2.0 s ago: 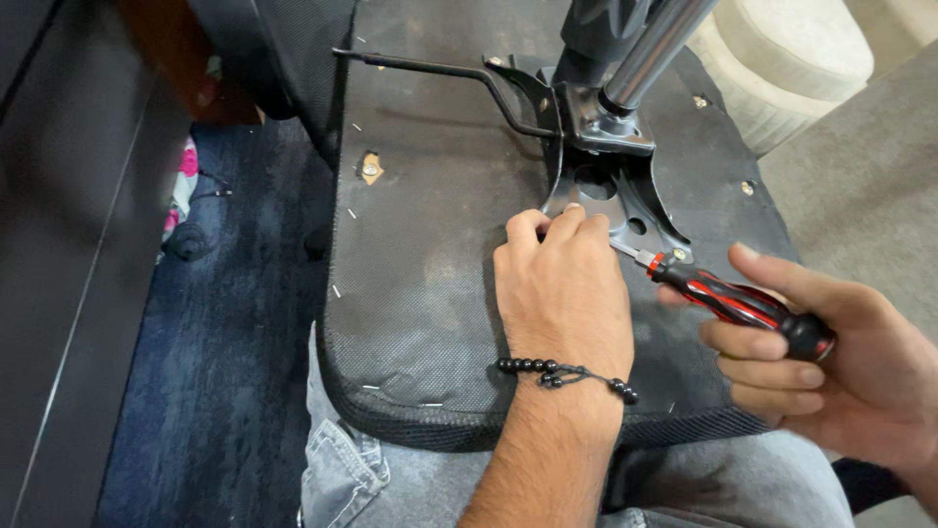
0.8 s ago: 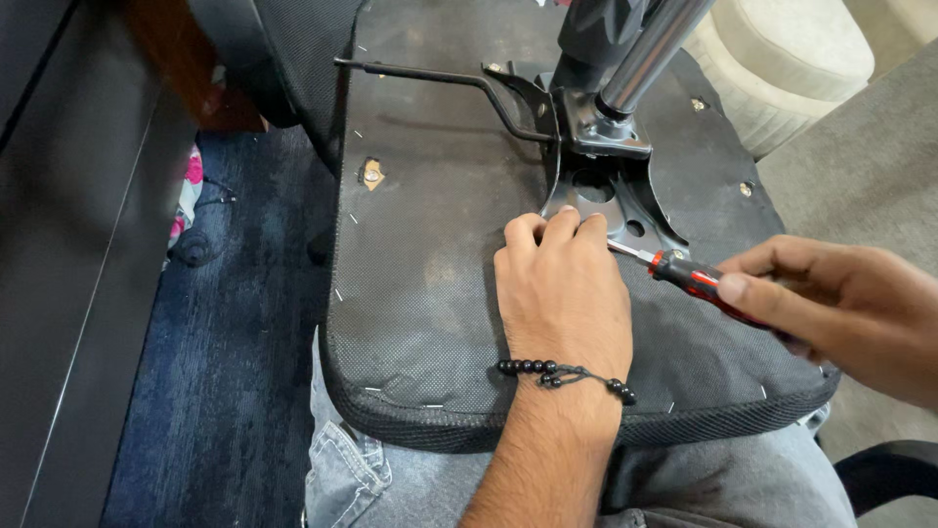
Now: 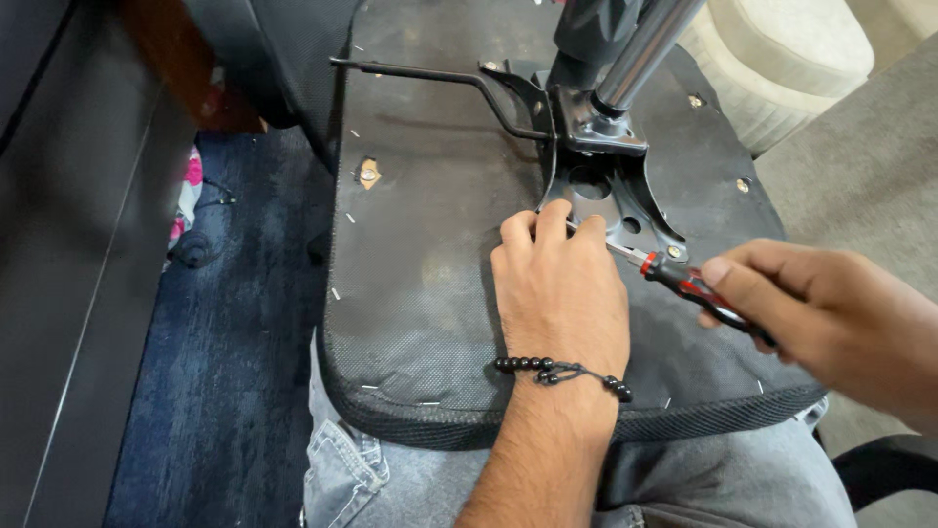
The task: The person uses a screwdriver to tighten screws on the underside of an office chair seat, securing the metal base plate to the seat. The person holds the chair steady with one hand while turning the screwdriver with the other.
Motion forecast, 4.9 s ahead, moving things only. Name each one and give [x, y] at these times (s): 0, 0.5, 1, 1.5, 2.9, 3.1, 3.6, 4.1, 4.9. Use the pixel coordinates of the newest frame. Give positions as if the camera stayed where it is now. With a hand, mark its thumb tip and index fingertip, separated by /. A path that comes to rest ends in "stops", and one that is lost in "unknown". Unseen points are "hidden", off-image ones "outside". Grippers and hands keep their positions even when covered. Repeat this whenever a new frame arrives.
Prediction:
right hand: [704, 275]/[708, 306] [714, 251]/[672, 301] [722, 260]/[651, 313] [683, 317]/[692, 319] [714, 274]/[656, 315] [701, 286]/[686, 286] [712, 267]/[675, 320] [711, 270]/[680, 325] [714, 272]/[659, 314]

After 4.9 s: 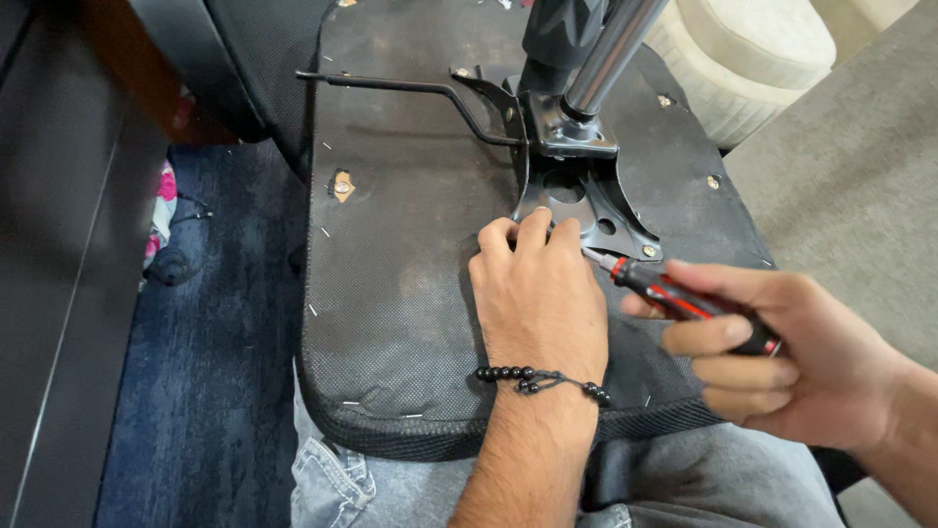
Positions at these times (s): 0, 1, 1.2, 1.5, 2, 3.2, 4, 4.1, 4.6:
red and black screwdriver: [665, 292] [664, 296] [649, 282] [646, 283] [668, 284] [666, 286] [668, 291] [660, 282] [670, 280]
right hand: [686, 271]/[635, 314] [684, 269]/[627, 312] [659, 293]/[658, 281] [647, 298]/[663, 324] [682, 268]/[645, 298] [693, 264]/[631, 297] [687, 281]/[648, 305] [674, 295]/[671, 289] [691, 259]/[642, 298]

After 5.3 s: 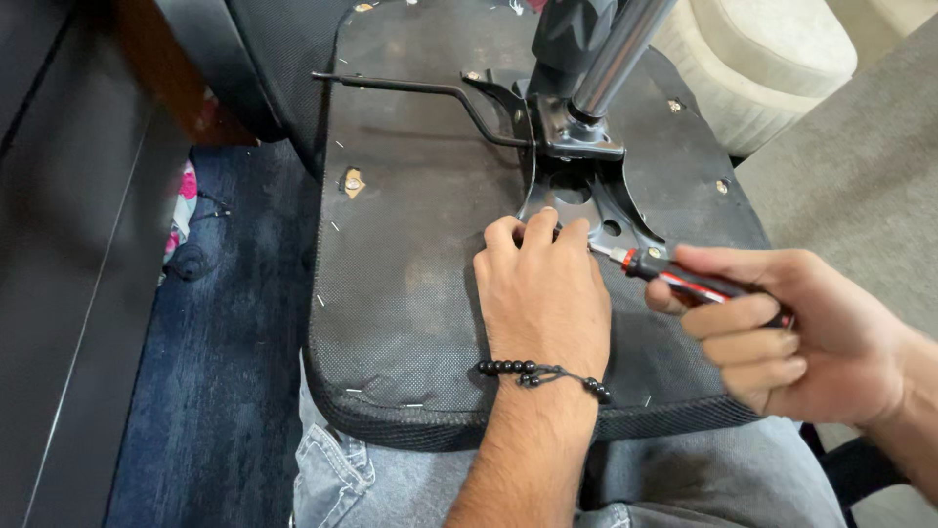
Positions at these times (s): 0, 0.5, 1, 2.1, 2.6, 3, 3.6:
red and black screwdriver: [676, 277] [666, 287] [669, 289] [665, 286] [677, 283] [669, 298] [662, 298]
right hand: [689, 254]/[665, 299] [684, 312]/[692, 279] [704, 271]/[668, 308] [688, 288]/[698, 301] [714, 262]/[681, 305] [706, 277]/[667, 327] [697, 288]/[664, 330]

